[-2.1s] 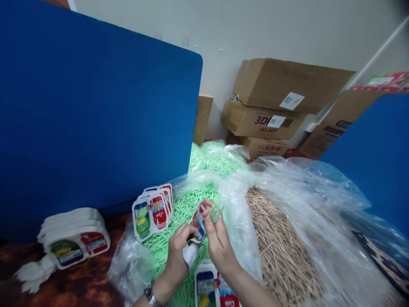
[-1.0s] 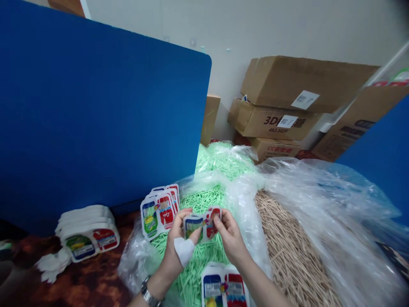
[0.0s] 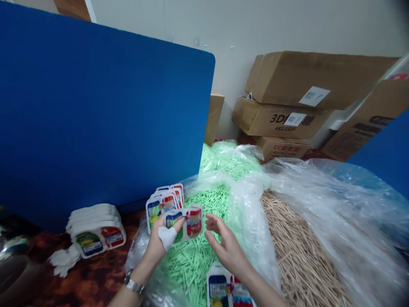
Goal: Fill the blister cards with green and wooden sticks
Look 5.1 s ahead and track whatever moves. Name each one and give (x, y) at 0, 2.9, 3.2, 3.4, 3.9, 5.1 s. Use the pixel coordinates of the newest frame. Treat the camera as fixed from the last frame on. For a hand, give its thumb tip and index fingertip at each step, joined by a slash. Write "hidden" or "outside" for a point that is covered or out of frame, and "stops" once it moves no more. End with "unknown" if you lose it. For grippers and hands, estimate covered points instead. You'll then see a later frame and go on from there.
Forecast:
green and red printed pouch: (184, 223) (167, 212) stops
green and red printed pouch: (229, 291) (235, 275) (238, 274) (239, 274) (257, 264) (264, 246)
bunch of wooden sticks: hidden hidden (311, 262) (314, 263) (339, 238) hidden
left hand: (183, 218)/(181, 215) (244, 282)/(236, 283) (245, 282)/(239, 284) (245, 282)/(238, 283) (265, 271)/(259, 271) (274, 254)/(264, 260)
right hand: (209, 232)/(206, 220) (289, 242)/(292, 237) (305, 248)/(302, 254) (306, 246)/(300, 251) (333, 237)/(316, 230) (282, 248)/(271, 234)

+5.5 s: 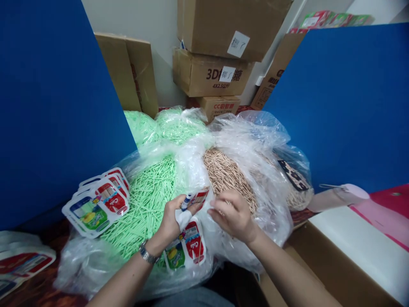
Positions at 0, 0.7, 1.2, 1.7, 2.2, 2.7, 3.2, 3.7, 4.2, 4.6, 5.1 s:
green and red printed pouch: (194, 202) (191, 207) (190, 211) (185, 208) (184, 209) (184, 211) (184, 212) (178, 218) (172, 232) (168, 242) (164, 244)
right hand: (208, 213)/(204, 207) (219, 198)/(219, 185) (207, 192)/(209, 181) (205, 195)/(200, 186) (200, 203)/(195, 198) (196, 210)/(197, 207) (195, 210)/(194, 210) (182, 215)/(187, 213) (169, 198)/(163, 198) (155, 197)/(155, 199) (151, 202)/(154, 204)

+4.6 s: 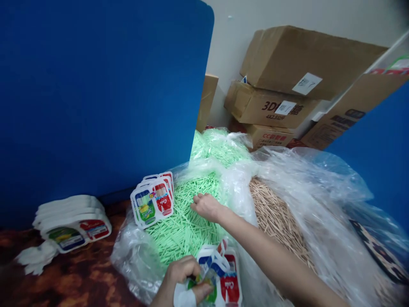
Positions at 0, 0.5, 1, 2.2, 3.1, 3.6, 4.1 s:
green and red printed pouch: (213, 264) (207, 263) (206, 264) (204, 266) (195, 223) (192, 225) (190, 226)
bunch of green sticks: hidden hidden (204, 195) hidden (231, 192) (211, 206) hidden
left hand: (210, 291)/(193, 287) (200, 279)/(188, 283) (203, 278)/(190, 283) (199, 277)/(186, 283) (194, 236)/(188, 245) (191, 235)/(189, 241) (192, 232)/(190, 237)
right hand: (198, 209)/(197, 210) (192, 212)/(193, 215) (202, 192)/(200, 199) (212, 204)/(209, 207) (226, 194)/(219, 194) (205, 208)/(198, 206) (198, 227)/(193, 203)

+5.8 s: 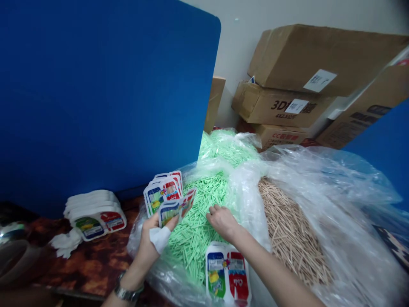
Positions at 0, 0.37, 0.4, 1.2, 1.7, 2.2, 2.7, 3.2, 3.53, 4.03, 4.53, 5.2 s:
green and red printed pouch: hidden (184, 215) (183, 216) (187, 226) (184, 226) (177, 206) (162, 200) (165, 201) stops
green and red printed pouch: (228, 275) (228, 275) (228, 275) (228, 275) (228, 275) (228, 275) (228, 275) (228, 275) (228, 253) (234, 243) (253, 250) (231, 246)
right hand: (214, 218)/(211, 223) (215, 213)/(212, 215) (214, 213)/(211, 215) (212, 205)/(216, 192) (194, 212)/(191, 208) (202, 211)/(196, 202) (218, 244)/(216, 234) (228, 251)/(228, 249) (231, 235)/(229, 235) (230, 233)/(230, 239) (256, 241)/(248, 232) (281, 235)/(282, 231)

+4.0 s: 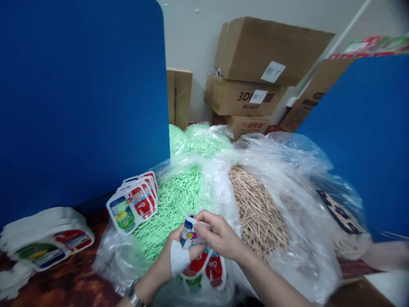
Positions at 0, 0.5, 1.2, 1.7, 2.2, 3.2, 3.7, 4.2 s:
green and red printed pouch: (192, 236) (211, 238) (197, 238) (203, 241) (203, 242) (205, 244) (209, 246) (212, 247)
left hand: (201, 244)/(197, 232) (210, 246)/(202, 246) (205, 243)/(201, 245) (210, 247)/(204, 250) (211, 247)/(205, 251) (211, 244)/(206, 246) (214, 244)/(210, 247) (217, 246)/(211, 247)
right hand: (194, 226)/(196, 231) (220, 228)/(213, 221) (250, 214)/(250, 210) (254, 210)/(252, 206) (250, 207)/(249, 211) (247, 203)/(245, 208) (249, 214)/(248, 216) (242, 204)/(242, 205)

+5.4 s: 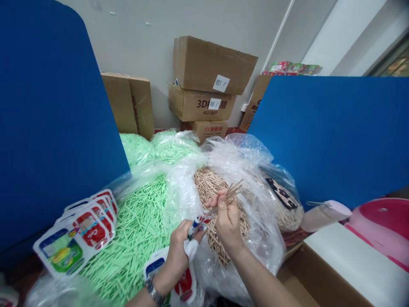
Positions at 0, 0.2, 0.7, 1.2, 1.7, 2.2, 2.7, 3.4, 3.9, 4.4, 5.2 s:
green and red printed pouch: (197, 227) (198, 227) (199, 227) (203, 215) (190, 227) (165, 226) (163, 234) (160, 237) (145, 237) (124, 265) (74, 271)
left hand: (204, 230)/(200, 237) (203, 229)/(199, 236) (202, 230)/(204, 230) (208, 220)/(206, 224) (192, 216)/(193, 214) (171, 229)/(167, 230) (168, 232)/(167, 231) (166, 241)/(162, 241) (154, 239)/(152, 235) (127, 265)/(118, 280) (72, 285)/(60, 302)
right hand: (223, 196)/(219, 197) (226, 193)/(221, 193) (220, 198)/(213, 201) (221, 200)/(214, 187) (198, 209)/(196, 202) (213, 202)/(212, 204) (207, 209)/(209, 207) (181, 200)/(186, 193) (156, 221)/(157, 222) (124, 254)/(134, 250) (157, 212)/(156, 210)

